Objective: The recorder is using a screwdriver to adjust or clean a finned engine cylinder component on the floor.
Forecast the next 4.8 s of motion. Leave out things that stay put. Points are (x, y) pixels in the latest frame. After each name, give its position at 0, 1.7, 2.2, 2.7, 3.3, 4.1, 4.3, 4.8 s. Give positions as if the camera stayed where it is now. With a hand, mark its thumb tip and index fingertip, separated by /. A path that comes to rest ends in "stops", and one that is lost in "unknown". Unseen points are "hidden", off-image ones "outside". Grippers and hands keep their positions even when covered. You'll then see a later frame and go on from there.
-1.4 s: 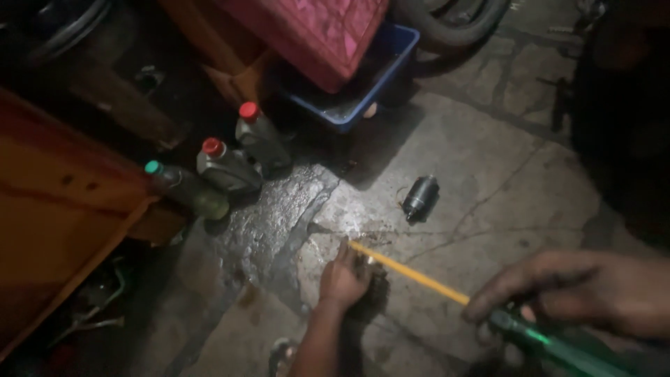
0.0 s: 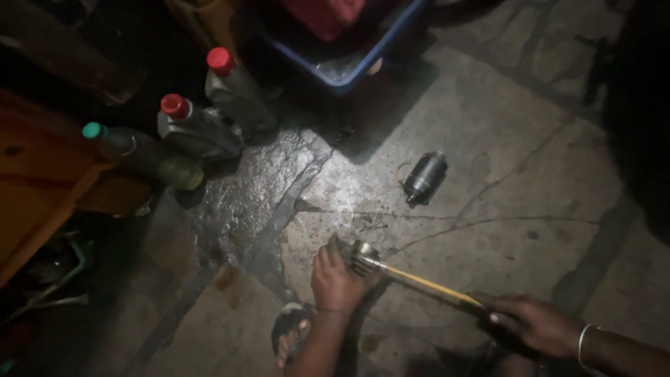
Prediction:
long yellow-shafted screwdriver with green handle: (448, 292) (436, 268) (438, 256) (428, 275) (450, 283) (449, 283) (451, 283) (434, 288)
finned metal engine cylinder: (358, 259) (356, 250) (356, 250) (360, 246) (359, 243) (359, 238) stops
left hand: (383, 269)/(329, 235) (376, 266)/(331, 225) (367, 279)/(330, 215) (371, 272)/(331, 215) (374, 267)/(333, 213) (379, 258)/(338, 211) (379, 259)/(338, 213) (375, 251)/(340, 211)
right hand: (491, 318)/(478, 307) (453, 318)/(455, 328) (452, 295)/(455, 296) (447, 297)/(456, 297) (477, 314)/(484, 307) (480, 320)/(489, 310) (486, 320)/(493, 309) (472, 305)/(484, 298)

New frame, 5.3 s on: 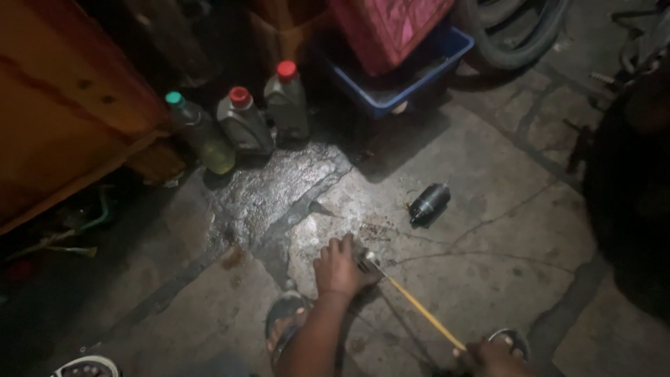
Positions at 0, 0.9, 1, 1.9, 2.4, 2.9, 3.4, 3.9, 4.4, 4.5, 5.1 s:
long yellow-shafted screwdriver with green handle: (433, 320) (438, 334) (439, 333) (451, 327) (456, 328) (454, 333) (439, 341) (430, 344) (444, 332) (442, 345) (442, 349)
left hand: (377, 279)/(348, 234) (376, 289)/(348, 240) (376, 284)/(345, 240) (381, 282)/(351, 242) (381, 277)/(349, 242) (381, 281)/(346, 240) (381, 278)/(345, 243) (377, 281)/(345, 248) (380, 281)/(347, 248) (376, 287)/(348, 238) (371, 293)/(346, 241)
right hand: (463, 357)/(474, 349) outside/(481, 369) unknown

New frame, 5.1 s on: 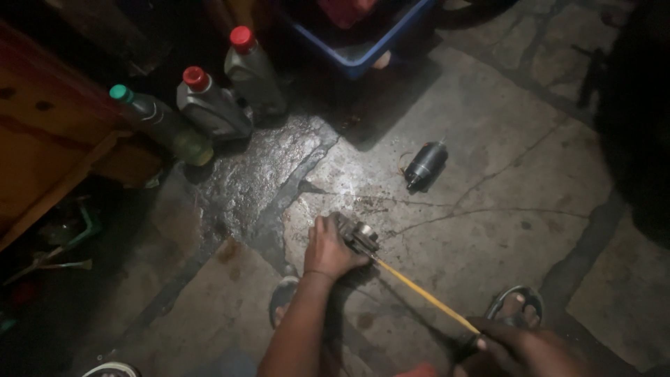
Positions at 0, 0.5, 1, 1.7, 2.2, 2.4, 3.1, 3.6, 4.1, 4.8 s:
long yellow-shafted screwdriver with green handle: (445, 309) (440, 307) (456, 311) (450, 306) (454, 305) (461, 293) (445, 302) (458, 299) (452, 295) (452, 283)
left hand: (366, 262)/(334, 212) (369, 258)/(337, 212) (372, 257)/(333, 213) (373, 249)/(338, 217) (371, 243)/(335, 218) (370, 244)/(335, 220) (375, 250)/(332, 220) (375, 244)/(334, 220) (373, 252)/(332, 219) (373, 242)/(332, 220)
right hand: (491, 344)/(474, 326) (478, 347)/(465, 322) (506, 352)/(497, 330) (491, 347)/(477, 326) (496, 346)/(484, 325) (502, 340)/(493, 320) (484, 342)/(474, 322) (501, 338)/(489, 320) (493, 329)/(486, 311) (499, 322)/(486, 297)

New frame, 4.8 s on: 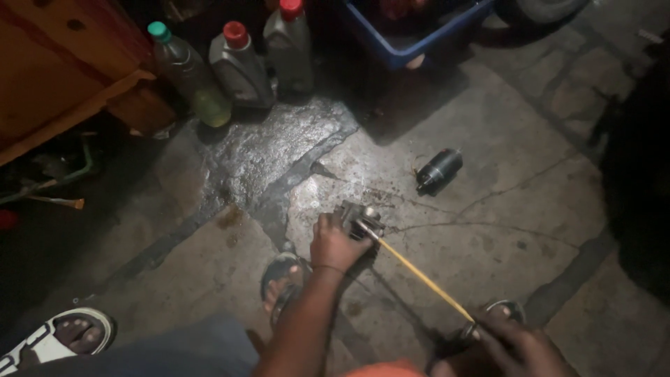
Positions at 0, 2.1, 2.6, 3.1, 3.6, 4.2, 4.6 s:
long yellow-shafted screwdriver with green handle: (443, 294) hidden hidden hidden (450, 261) (451, 278) (461, 291)

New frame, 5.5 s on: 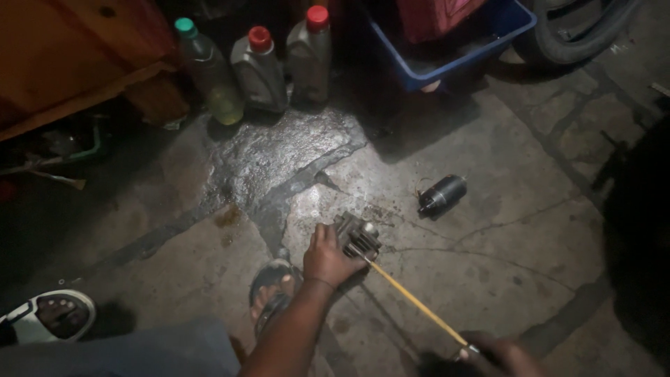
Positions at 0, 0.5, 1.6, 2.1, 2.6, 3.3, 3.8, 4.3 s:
long yellow-shafted screwdriver with green handle: (437, 318) (448, 320) (436, 313) (441, 287) (440, 317) (436, 303) (449, 321) (463, 309)
right hand: (464, 353)/(462, 339) (480, 355)/(477, 342) (481, 352)/(475, 335) (464, 327)/(459, 320) (471, 344)/(473, 336) (467, 349)/(462, 331) (484, 354)/(480, 340) (509, 336)/(506, 321)

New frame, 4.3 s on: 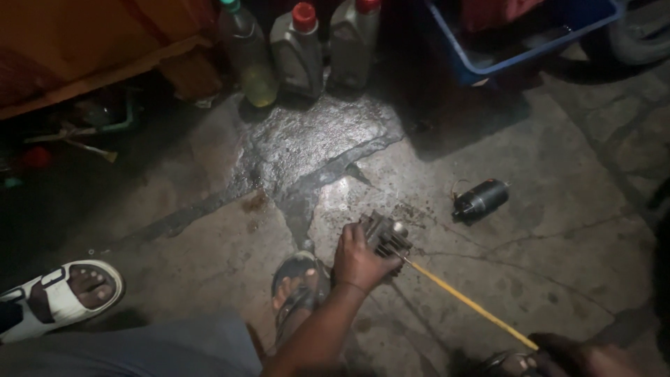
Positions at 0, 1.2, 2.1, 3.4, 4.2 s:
long yellow-shafted screwdriver with green handle: (495, 320) (488, 330) (497, 339) (488, 326) (481, 320)
finned metal engine cylinder: (384, 237) (394, 241) (394, 247) (391, 243) (390, 239)
left hand: (401, 258)/(358, 223) (408, 269)/(374, 208) (405, 265)/(373, 224) (399, 265)/(375, 221) (404, 257)/(370, 218)
right hand: (546, 357)/(543, 339) (529, 375)/(530, 361) outside/(509, 358) (530, 373)/(516, 353) (510, 363)/(501, 349)

